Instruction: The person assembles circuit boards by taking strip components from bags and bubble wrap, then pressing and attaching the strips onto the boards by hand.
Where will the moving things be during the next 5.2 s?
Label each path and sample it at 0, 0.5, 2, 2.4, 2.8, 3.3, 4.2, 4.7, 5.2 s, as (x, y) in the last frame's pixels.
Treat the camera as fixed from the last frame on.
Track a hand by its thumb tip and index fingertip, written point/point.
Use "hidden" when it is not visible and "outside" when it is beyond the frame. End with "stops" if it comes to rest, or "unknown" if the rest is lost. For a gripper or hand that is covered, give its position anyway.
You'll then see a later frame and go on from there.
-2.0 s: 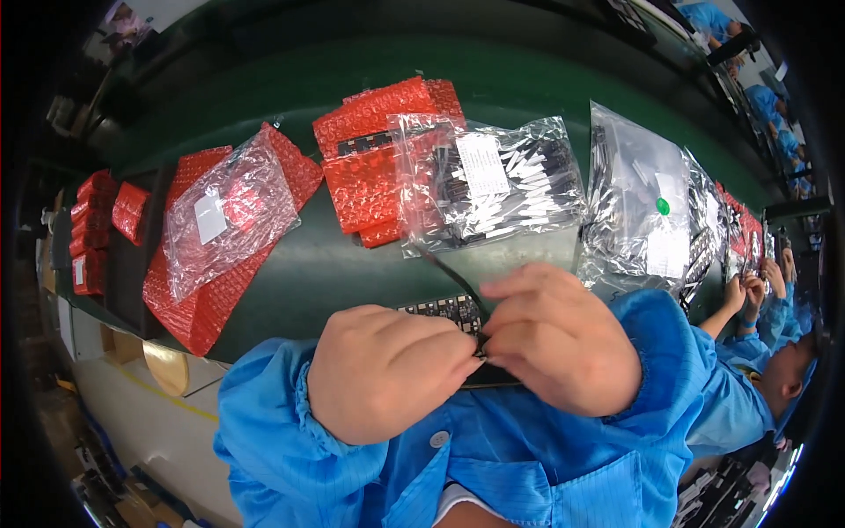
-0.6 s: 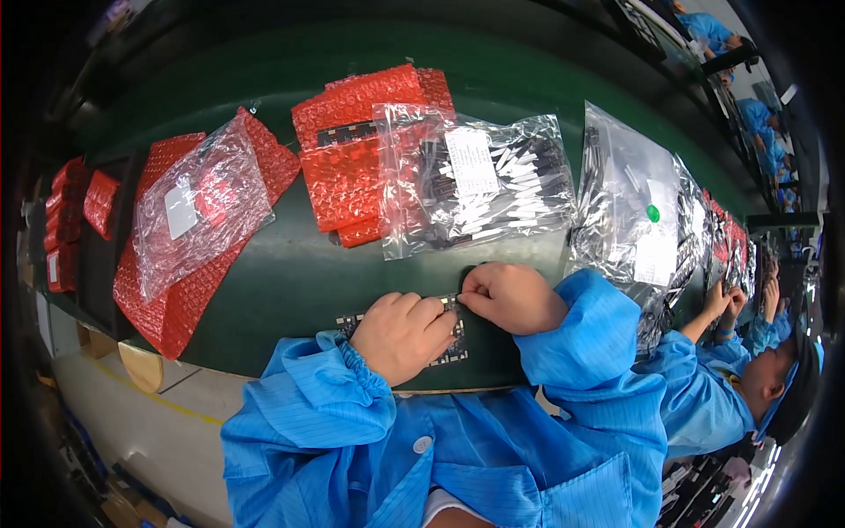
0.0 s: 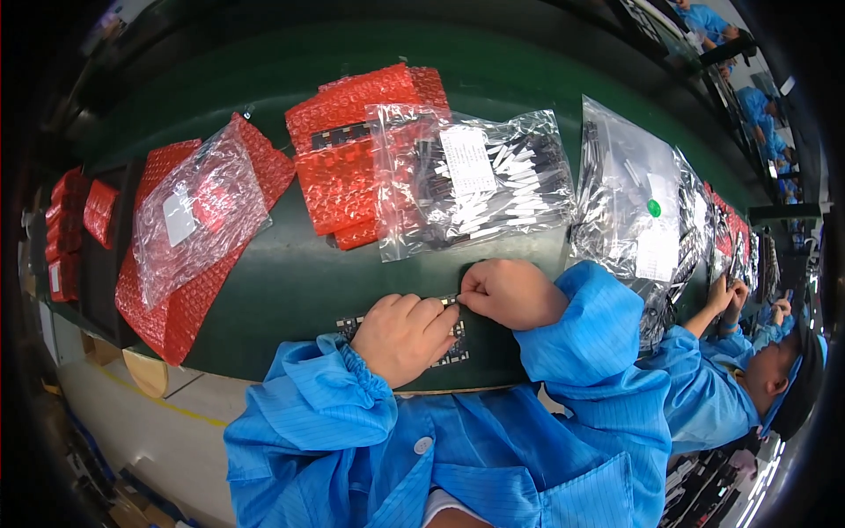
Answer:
black circuit board panel: (429, 341) (431, 338) (406, 340) (403, 358) (424, 346) stops
black flex cable with white ends: (466, 273) (466, 269) (540, 286) stops
black flex cable with white ends: hidden hidden (370, 172) (386, 362) (458, 295) (454, 283) stops
left hand: (445, 341)/(455, 312) (446, 341)/(455, 309) (304, 202)/(303, 221) (325, 417)/(316, 403) (424, 338)/(421, 321) (428, 335)/(427, 320) (424, 334)/(430, 318) stops
right hand: (465, 298)/(470, 293) (467, 297)/(471, 292) (454, 313)/(457, 307) (438, 365)/(438, 337) (458, 311)/(460, 298) (453, 305)/(458, 299) stops

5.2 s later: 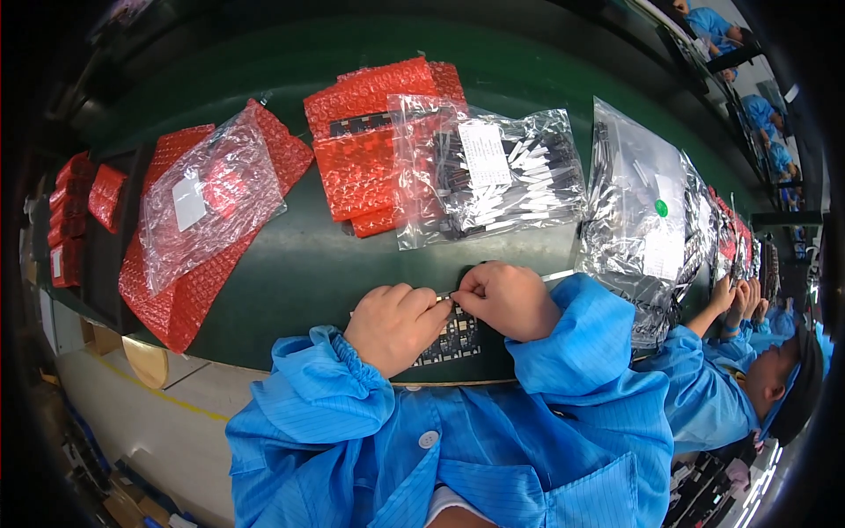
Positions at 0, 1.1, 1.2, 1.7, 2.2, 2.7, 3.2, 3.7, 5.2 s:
black circuit board panel: (442, 337) (421, 334) (421, 331) (420, 327) (418, 327) (414, 340) (437, 332) stops
black flex cable with white ends: hidden hidden hidden hidden (389, 202) (432, 384) (451, 276) (448, 277) (442, 273)
left hand: (437, 323)/(445, 306) (408, 288)/(410, 275) (383, 222)/(386, 204) (435, 199)/(423, 192) (301, 192)/(294, 170) (380, 408)/(392, 397) (422, 324)/(426, 307) stops
right hand: (461, 297)/(467, 294) (475, 300)/(481, 281) (488, 315)/(493, 297) (461, 326)/(464, 321) (463, 322)/(465, 316) (448, 376)/(450, 352) (450, 295)/(461, 288) (446, 296)/(455, 288) (445, 297)/(454, 292)

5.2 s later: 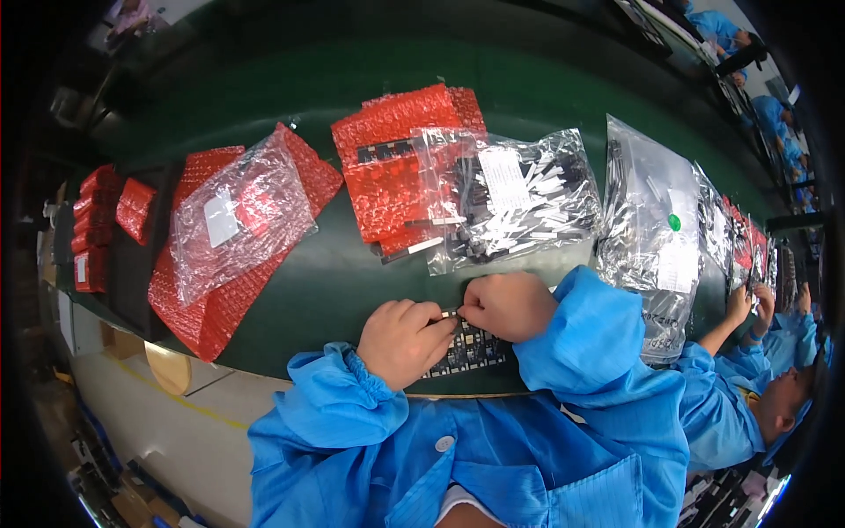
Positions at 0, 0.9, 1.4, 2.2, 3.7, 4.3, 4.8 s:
black circuit board panel: (459, 348) (399, 346) (446, 346) (452, 338) hidden (453, 341) (448, 344)
black flex cable with white ends: (417, 247) (412, 392) (445, 298) (473, 256) (506, 326) (466, 291) (455, 291)
left hand: (444, 340)/(451, 324) (410, 400)/(409, 387) (425, 342)/(423, 325) (422, 342)/(421, 325) unknown
right hand: (466, 314)/(475, 309) (429, 397)/(422, 365) (450, 316)/(457, 308) (504, 265)/(512, 263) (538, 359)/(543, 348) (470, 313)/(478, 306) (457, 313)/(467, 308)

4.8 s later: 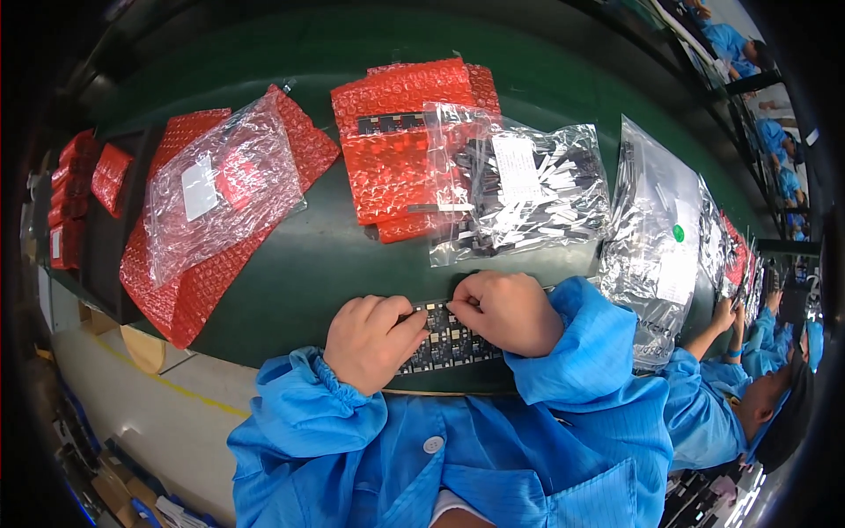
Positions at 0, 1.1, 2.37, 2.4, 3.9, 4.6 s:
black circuit board panel: (445, 339) (445, 341) (445, 341) (444, 340) (435, 376) (447, 335)
black flex cable with white ends: (445, 207) (445, 207) (445, 207) (445, 207) (427, 371) (441, 283)
left hand: (416, 337)/(422, 316) (416, 336)/(439, 315) (412, 335)/(434, 314) (411, 335)/(433, 315) (409, 364)/(406, 353) (420, 333)/(422, 315)
right hand: (455, 306)/(464, 301) (458, 304)/(463, 301) (450, 305)/(458, 299) (448, 306)/(457, 300) (447, 352)/(444, 325) (440, 300)/(449, 292)

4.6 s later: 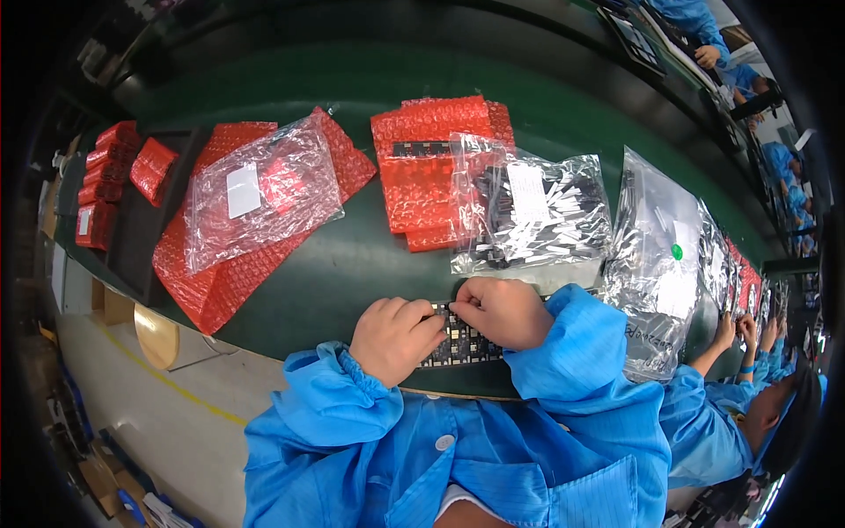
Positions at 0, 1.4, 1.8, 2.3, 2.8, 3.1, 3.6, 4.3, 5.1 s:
black circuit board panel: (461, 339) (459, 342) (459, 343) (460, 346) (447, 332) (455, 327) (448, 329) (447, 315) (447, 315)
black flex cable with white ends: hidden hidden hidden hidden hidden (460, 248) (447, 243) (440, 378) (444, 325)
left hand: (436, 338)/(439, 320) (437, 338)/(443, 317) (437, 339)/(443, 318) (436, 341)/(441, 320) (435, 257)/(434, 241) (447, 255)/(442, 246) (392, 242)/(390, 246) (328, 374)/(325, 368) (421, 347)/(421, 325)
right hand: (456, 309)/(464, 303) (457, 307)/(466, 304) (454, 307)/(465, 305) (455, 307)/(463, 306) (454, 321)/(466, 306) (467, 325)/(468, 299) (458, 320)/(458, 297) (497, 356)/(507, 313) (464, 344)/(464, 327)

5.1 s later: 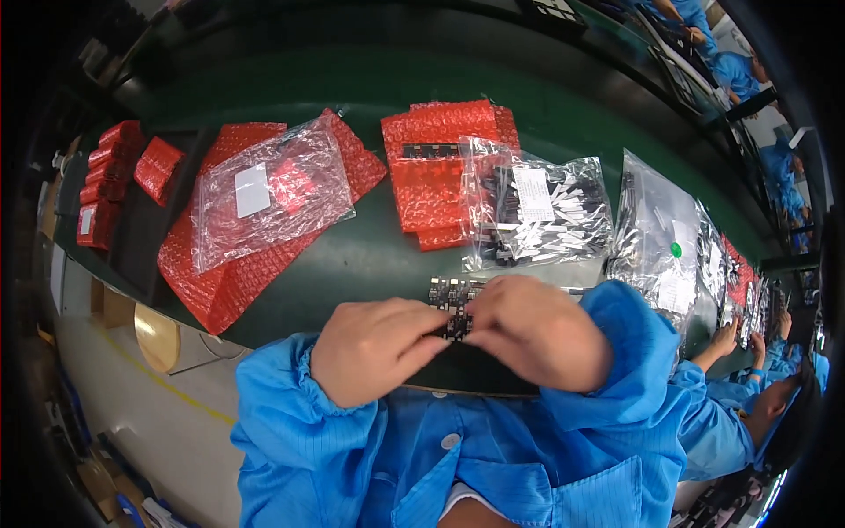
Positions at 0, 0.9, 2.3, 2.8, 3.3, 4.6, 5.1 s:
black circuit board panel: (456, 306) (465, 317) (465, 321) (466, 323) (485, 313) (476, 315) (528, 325)
black flex cable with white ends: (458, 321) (459, 265) (459, 266) (455, 268) hidden hidden hidden
black flex cable with white ends: hidden hidden hidden hidden hidden (444, 209) (520, 354)
left hand: (435, 343)/(434, 322) (434, 323)/(435, 306) (439, 320)/(444, 293) (436, 322)/(441, 294) (439, 253)/(436, 235) (374, 193)/(374, 174) (462, 367)/(479, 360)
right hand: (478, 339)/(478, 322) (456, 282)/(466, 281) (455, 285)/(463, 282) (453, 285)/(461, 286) (512, 315)/(516, 292) (508, 314)/(509, 296) (547, 358)/(558, 322)

